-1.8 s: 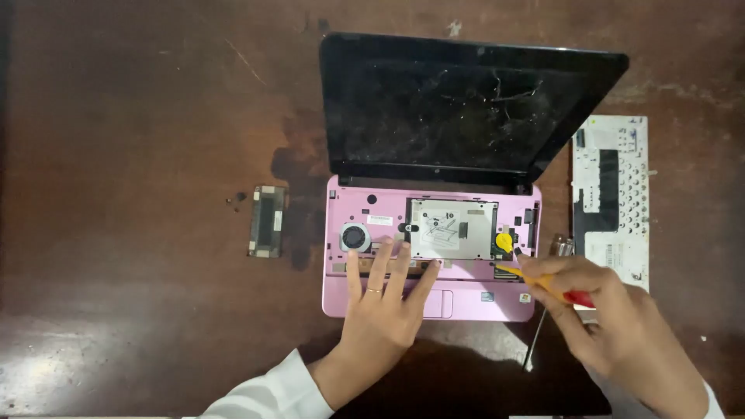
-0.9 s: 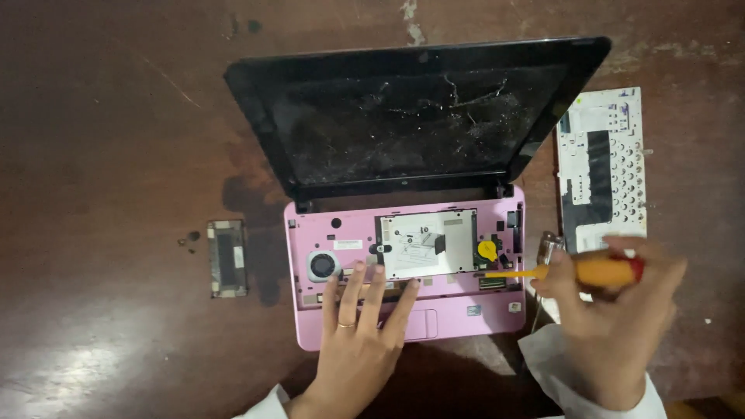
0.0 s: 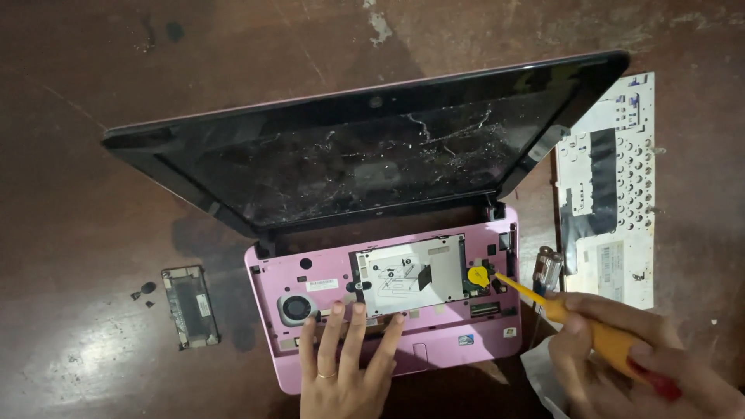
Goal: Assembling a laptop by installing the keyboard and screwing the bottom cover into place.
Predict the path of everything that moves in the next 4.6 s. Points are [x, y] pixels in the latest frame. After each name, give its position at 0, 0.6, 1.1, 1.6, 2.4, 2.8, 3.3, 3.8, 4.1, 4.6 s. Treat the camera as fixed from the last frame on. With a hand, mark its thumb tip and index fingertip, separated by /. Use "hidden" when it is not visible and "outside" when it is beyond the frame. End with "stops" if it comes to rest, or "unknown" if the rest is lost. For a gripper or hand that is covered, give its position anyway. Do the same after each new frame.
yellow screwdriver with red cap: [590, 332] [571, 342] [656, 362] [706, 393] [679, 381] [576, 365] [558, 381] [570, 397] [561, 401] [578, 414]
yellow coin cell battery: [478, 276] [478, 276] [478, 276] [467, 280] [479, 271] [477, 266] [476, 257] [478, 267] stops
left hand: [388, 347]/[398, 318] [387, 351]/[400, 324] [389, 357]/[399, 328] [480, 351]/[468, 294] [480, 338]/[476, 275] [486, 332]/[477, 271] [481, 324]/[469, 264] [484, 330]/[474, 274] [485, 328]/[472, 274] [454, 375]/[452, 326]
right hand: [574, 312]/[578, 307] [539, 325]/[569, 375] [627, 312]/[730, 374] [706, 369]/outside [665, 351]/[665, 369] [555, 350]/[623, 403] [539, 361]/outside [550, 386]/outside [543, 390]/outside [582, 399]/outside

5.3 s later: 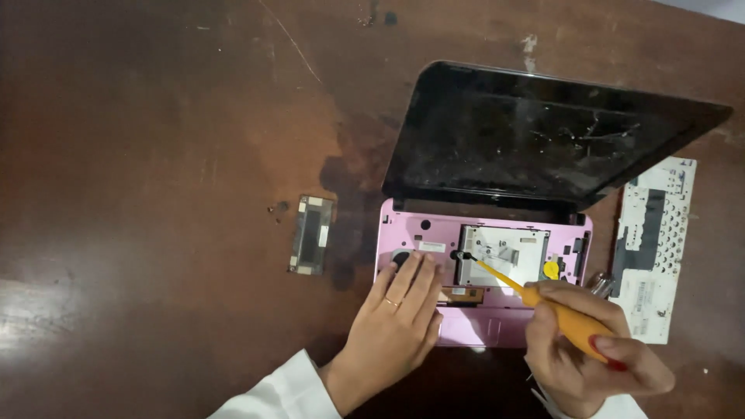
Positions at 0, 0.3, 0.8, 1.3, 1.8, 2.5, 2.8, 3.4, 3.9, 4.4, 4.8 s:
yellow screwdriver with red cap: [559, 314] [522, 291] [511, 286] [510, 281] [531, 294] [521, 304] [503, 288] [525, 289] [527, 294] [520, 284] [537, 292]
left hand: [440, 317]/[441, 274] [439, 314]/[440, 268] [442, 312]/[443, 265] [435, 289]/[448, 274] [520, 306]/[520, 291] [508, 323]/[541, 244] [519, 315]/[529, 294] [514, 324]/[553, 280] [507, 305]/[542, 285] [501, 285]/[504, 281] [514, 329]/[562, 275]
right hand: [544, 299]/[609, 338] [506, 280]/[560, 311] [492, 300]/[531, 310] [522, 307]/[527, 273] [517, 304]/[568, 315] [518, 319]/[561, 321] [518, 271]/[573, 333] [522, 284]/[582, 312] [532, 318]/[540, 275] [528, 341]/[536, 263] [499, 283]/[584, 307]

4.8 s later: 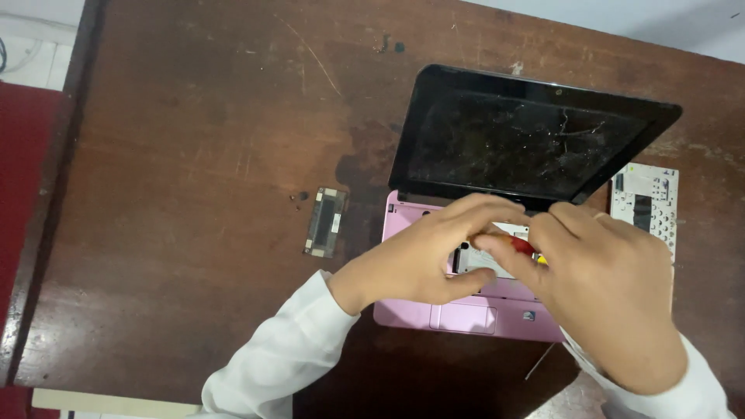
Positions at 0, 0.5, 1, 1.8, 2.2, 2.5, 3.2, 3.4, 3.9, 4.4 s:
yellow screwdriver with red cap: [512, 243] [506, 246] [499, 243] [512, 255] [505, 266] [507, 242] [472, 236] [487, 239] [480, 248] [446, 231]
left hand: [493, 275]/[529, 219] [472, 241]/[524, 222] [491, 253]/[496, 235] [476, 251]/[512, 247] [491, 291]/[518, 261] [502, 271]/[524, 241] [386, 266]/[393, 246] [387, 256]/[394, 239] [391, 265]/[396, 245] [395, 265]/[392, 255]
right hand: [481, 241]/[556, 259] [508, 269]/[505, 232] [500, 296]/[508, 207] [492, 273]/[544, 230] [511, 287]/[501, 253] [512, 249]/[521, 238] [462, 243]/[467, 232] [471, 230]/[498, 233] [456, 236]/[505, 251] [429, 226]/[463, 237]

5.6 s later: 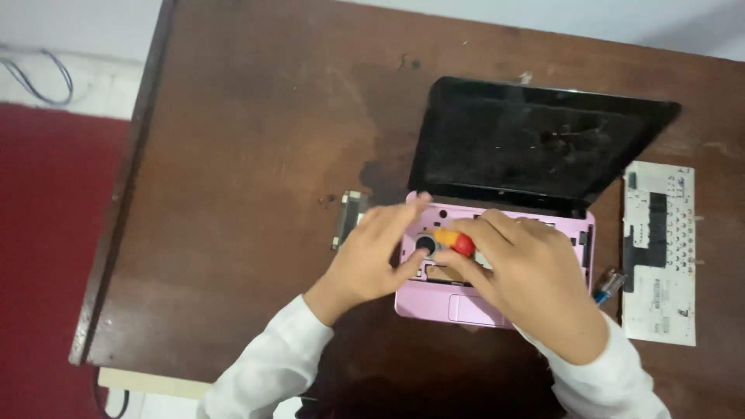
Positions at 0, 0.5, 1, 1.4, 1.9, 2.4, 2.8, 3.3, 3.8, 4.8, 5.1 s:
yellow screwdriver with red cap: [449, 239] [459, 215] [459, 229] [472, 230] [447, 220] [451, 221] [461, 225] [449, 219] [453, 225] [466, 207] [464, 216]
left hand: [426, 251]/[427, 201] [466, 240]/[462, 212] [456, 249]/[487, 209] [474, 255]/[460, 225] [443, 224]/[437, 231] [446, 239]/[437, 239] [460, 240]/[455, 221] [446, 229]/[463, 226] [442, 239]/[448, 230] [466, 210]/[452, 209] [450, 232]/[459, 209]
right hand: [431, 260]/[454, 233] [431, 248]/[487, 218] [443, 236]/[468, 224] [465, 206]/[494, 243] [479, 234]/[441, 223] [439, 222]/[466, 213] [425, 213]/[481, 233] [490, 237]/[438, 232] [433, 219]/[473, 222] [436, 207]/[488, 214] [427, 223]/[476, 215]

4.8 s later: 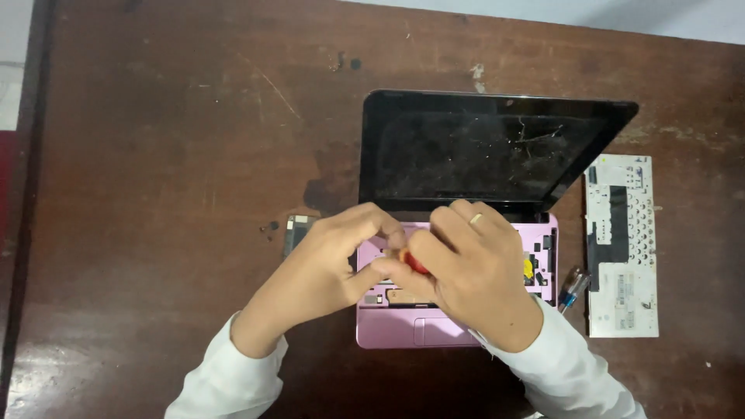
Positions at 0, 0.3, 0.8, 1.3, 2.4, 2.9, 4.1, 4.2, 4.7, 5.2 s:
yellow screwdriver with red cap: [410, 257] [411, 265] [404, 261] [406, 258] [398, 266] [405, 267] [409, 264] [469, 260] [616, 358] [558, 361]
left hand: [410, 263]/[397, 256] [398, 282]/[405, 255] [399, 265]/[413, 269] [404, 269]/[388, 271] [401, 279]/[407, 273] [418, 287]/[404, 264] [419, 327]/[388, 235] [407, 334]/[384, 258] [405, 333]/[390, 278] [469, 320]/[435, 268]
right hand: [375, 264]/[435, 263] [367, 282]/[424, 261] [415, 291]/[382, 278] [376, 282]/[403, 247] [384, 327]/[389, 249] [373, 275]/[433, 274] [385, 273]/[414, 259] [467, 274]/[474, 244] [633, 325]/[617, 303] [572, 316]/[577, 316]

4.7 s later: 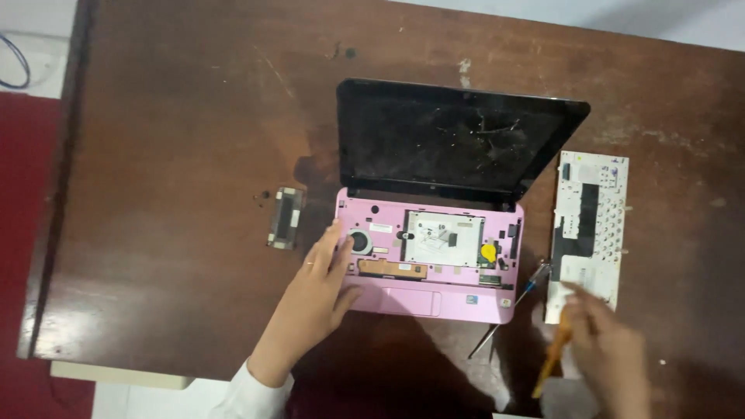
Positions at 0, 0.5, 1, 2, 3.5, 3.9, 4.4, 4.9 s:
yellow screwdriver with red cap: [560, 338] [509, 336] [509, 303] [496, 304] stops
pink laptop keyboard with silver back: [589, 236] [589, 236] [589, 236] [586, 270] [427, 246] [436, 239] [442, 241] [439, 233]
screwdriver with clear blue handle: [536, 279] [536, 279] [526, 249] [532, 243] hidden hidden hidden hidden
left hand: [360, 289]/[350, 239] [417, 283]/[391, 234] [421, 285]/[392, 229] [564, 384]/[564, 309] [320, 246]/[332, 241] [330, 242]/[347, 238] [338, 242]/[352, 240] [352, 238]/[364, 235]
right hand: [575, 306]/[568, 288] [524, 295]/[530, 296] [520, 265]/[529, 246] [583, 324]/[573, 304] [499, 289]/[498, 275] [495, 273]/[491, 264] [482, 269]/[475, 263] [487, 271]/[479, 269]

